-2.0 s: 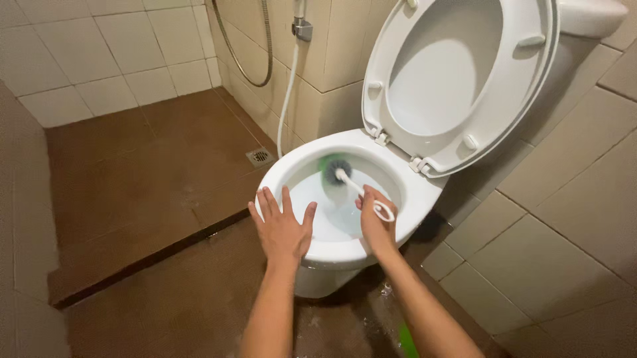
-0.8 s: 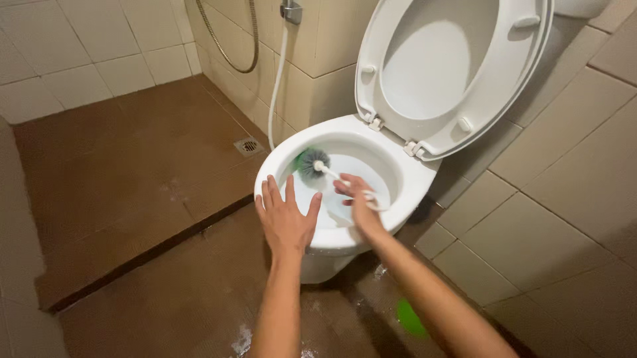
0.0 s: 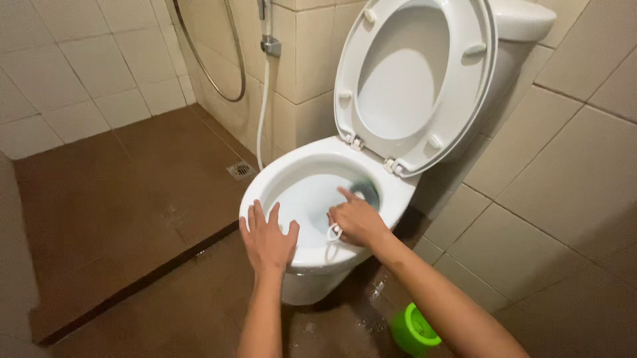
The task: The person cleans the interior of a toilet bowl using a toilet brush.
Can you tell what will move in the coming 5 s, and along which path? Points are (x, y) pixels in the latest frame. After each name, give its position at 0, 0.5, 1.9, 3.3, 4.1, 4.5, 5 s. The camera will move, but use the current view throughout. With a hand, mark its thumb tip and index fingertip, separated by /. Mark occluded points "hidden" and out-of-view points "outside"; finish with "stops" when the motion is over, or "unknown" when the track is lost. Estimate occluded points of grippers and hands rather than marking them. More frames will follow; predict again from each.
white-handled toilet brush with gray and green bristles: (353, 203) (360, 228) (314, 228) (323, 204) (324, 209) (317, 199) (332, 195)
right hand: (332, 218)/(336, 223) (380, 199)/(358, 214) (327, 239)/(325, 246) (327, 211)/(323, 204) (343, 201)/(330, 205) (311, 221)/(309, 216) (330, 218)/(334, 216)

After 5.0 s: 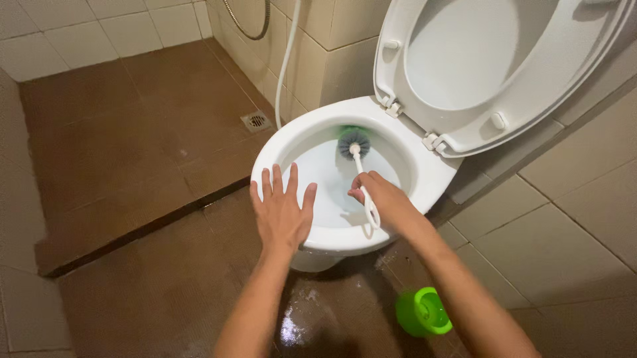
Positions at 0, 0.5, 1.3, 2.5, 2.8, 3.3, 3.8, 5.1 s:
white-handled toilet brush with gray and green bristles: (359, 169) (362, 181) (408, 191) (333, 187) (335, 210) (334, 191) (333, 195) (355, 218)
right hand: (353, 196)/(357, 192) (361, 192)/(361, 174) (427, 189)/(424, 189) (358, 198)/(346, 190) (372, 222)/(355, 211) (358, 208)/(347, 197) (359, 220)/(348, 205) (387, 241)/(356, 220)

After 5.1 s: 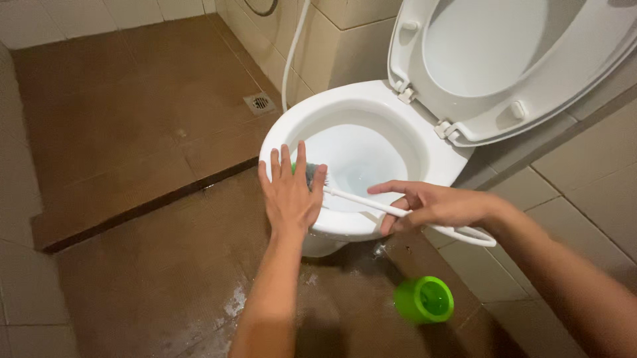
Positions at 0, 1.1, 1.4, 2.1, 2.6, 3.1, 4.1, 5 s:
white-handled toilet brush with gray and green bristles: (370, 203) (391, 178) (390, 183) (389, 190) (389, 185) (413, 179) (371, 167) (361, 163)
right hand: (403, 227)/(370, 205) (434, 166)/(391, 171) (434, 169)/(399, 179) (424, 175)/(402, 186) (425, 166)/(405, 179) (417, 139)/(421, 153) (391, 173)/(377, 173) (370, 191)/(375, 158)

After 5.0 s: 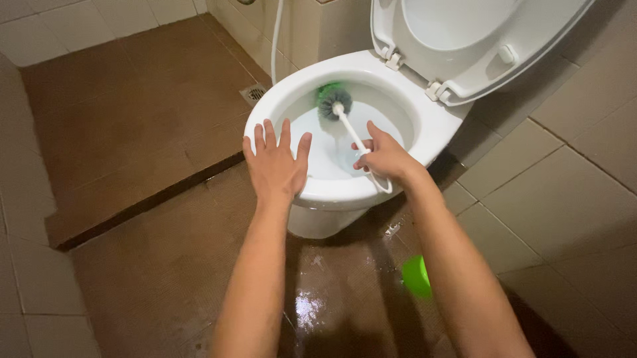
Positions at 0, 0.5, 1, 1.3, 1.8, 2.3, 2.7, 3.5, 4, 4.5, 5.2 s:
white-handled toilet brush with gray and green bristles: (351, 131) (335, 136) (346, 134) (335, 139) (359, 127) (359, 125) (341, 134) (341, 128) (338, 136) (342, 140) (366, 124)
left hand: (308, 138)/(284, 121) (311, 142)/(283, 122) (307, 137)/(283, 121) (306, 137)/(283, 120) (307, 139)/(284, 123) (305, 138)/(283, 122) (308, 138)/(287, 121) (326, 147)/(303, 125) (326, 148)/(302, 126) (315, 138)/(297, 120) (320, 144)/(302, 129)
right hand: (362, 158)/(366, 125) (348, 158)/(345, 141) (353, 151)/(354, 139) (350, 157)/(344, 145) (363, 141)/(355, 144) (363, 139)/(355, 140) (354, 149)/(350, 138) (356, 144)/(345, 137) (351, 147)/(340, 140) (356, 153)/(344, 147) (362, 133)/(358, 137)

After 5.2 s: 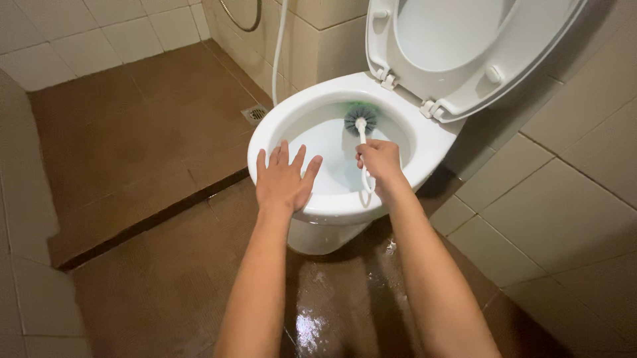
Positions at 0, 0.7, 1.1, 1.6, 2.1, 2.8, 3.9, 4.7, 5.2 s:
white-handled toilet brush with gray and green bristles: (362, 140) (339, 155) (341, 148) (365, 134) (361, 128) (370, 131) (354, 142) (340, 160) (328, 142)
left hand: (319, 161)/(301, 146) (319, 162)/(302, 143) (318, 159)/(301, 143) (316, 157)/(305, 148) (317, 158)/(307, 154) (314, 158)/(308, 157) (313, 155)/(304, 156) (313, 158)/(293, 138) (313, 156)/(291, 132)
right hand: (359, 149)/(355, 153) (350, 168)/(337, 158) (349, 163)/(335, 150) (367, 140)/(369, 126) (371, 133)/(361, 125) (393, 115)/(371, 124) (374, 132)/(355, 140) (353, 156)/(341, 159) (324, 146)/(320, 140)

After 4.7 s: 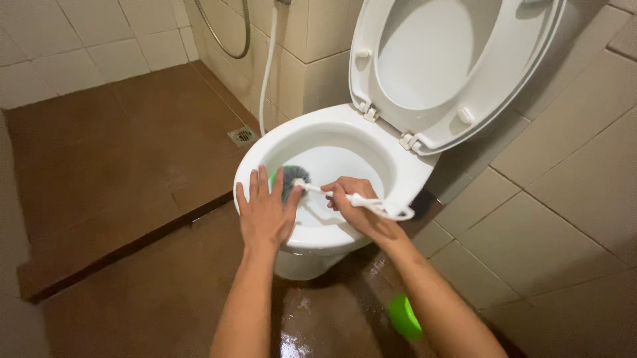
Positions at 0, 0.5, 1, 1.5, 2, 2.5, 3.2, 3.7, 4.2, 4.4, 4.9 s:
white-handled toilet brush with gray and green bristles: (323, 191) (311, 174) (309, 175) (298, 182) (350, 168) (338, 181) (325, 193) (326, 206) (322, 201) stops
left hand: (298, 189)/(278, 169) (298, 187)/(276, 163) (298, 186)/(277, 162) (298, 186)/(279, 163) (300, 186)/(283, 169) (298, 182)/(283, 168) (296, 187)/(282, 171) (295, 189)/(281, 174) (294, 188)/(283, 178) stops
right hand: (336, 187)/(324, 190) (307, 178)/(304, 172) (316, 188)/(307, 175) (304, 190)/(301, 187) (349, 183)/(352, 180) (336, 163)/(339, 179) (329, 196)/(325, 191) (331, 212)/(325, 203) (335, 205)/(325, 201) (333, 205)/(324, 201) (328, 212)/(321, 204)

